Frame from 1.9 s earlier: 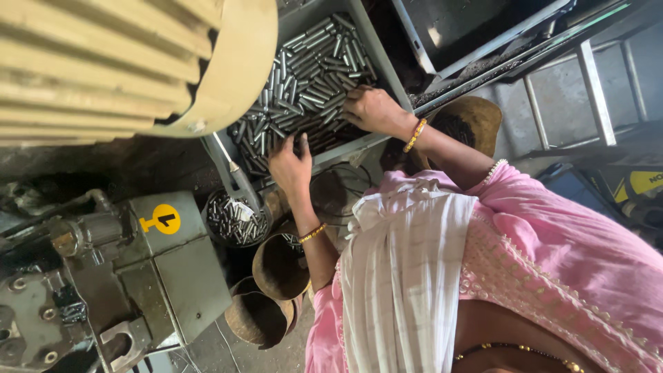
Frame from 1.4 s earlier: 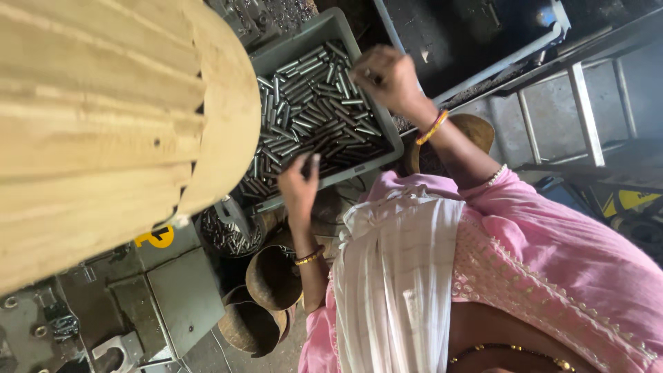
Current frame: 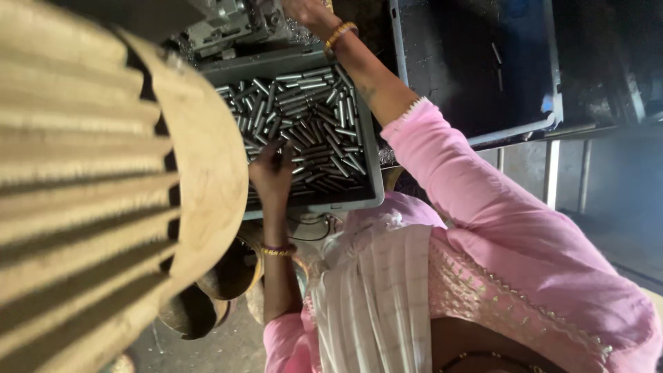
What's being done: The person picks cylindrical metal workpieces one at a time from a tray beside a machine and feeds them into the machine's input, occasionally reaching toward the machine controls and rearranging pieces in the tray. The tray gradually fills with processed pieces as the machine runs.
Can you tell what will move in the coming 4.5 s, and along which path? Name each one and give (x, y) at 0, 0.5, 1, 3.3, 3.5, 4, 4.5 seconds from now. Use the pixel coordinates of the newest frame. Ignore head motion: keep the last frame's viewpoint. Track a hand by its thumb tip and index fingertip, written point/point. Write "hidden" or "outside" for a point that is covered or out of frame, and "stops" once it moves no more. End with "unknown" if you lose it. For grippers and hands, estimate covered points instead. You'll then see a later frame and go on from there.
left hand: (292, 140)/(287, 139) (281, 163)/(271, 162) (281, 163)/(270, 158) (278, 162)/(272, 165) (279, 163)/(272, 164) (277, 164)/(269, 165) (274, 164)/(265, 165)

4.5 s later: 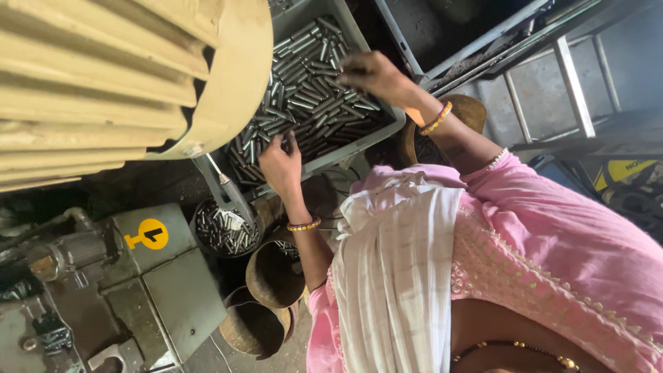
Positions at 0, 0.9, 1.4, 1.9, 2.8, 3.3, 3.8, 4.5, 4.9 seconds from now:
left hand: (291, 132)/(283, 138) (286, 138)/(276, 139) (284, 144)/(271, 141) (281, 137)/(266, 133) (287, 135)/(286, 136) unknown
right hand: (344, 80)/(337, 71) (219, 21)/(216, 14) unknown

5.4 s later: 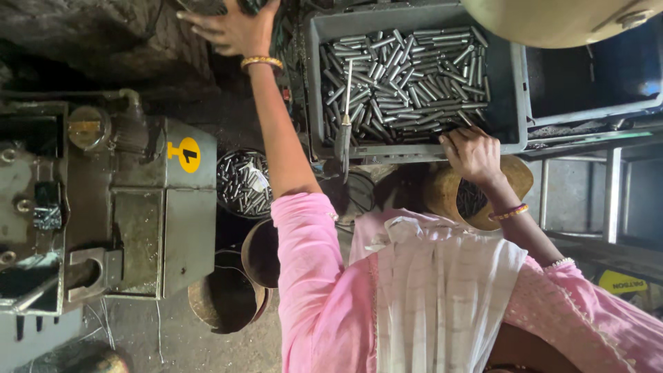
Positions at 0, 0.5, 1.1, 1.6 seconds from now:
left hand: outside (423, 139)/(419, 134) (404, 120)/(392, 117) (403, 121)/(392, 118)

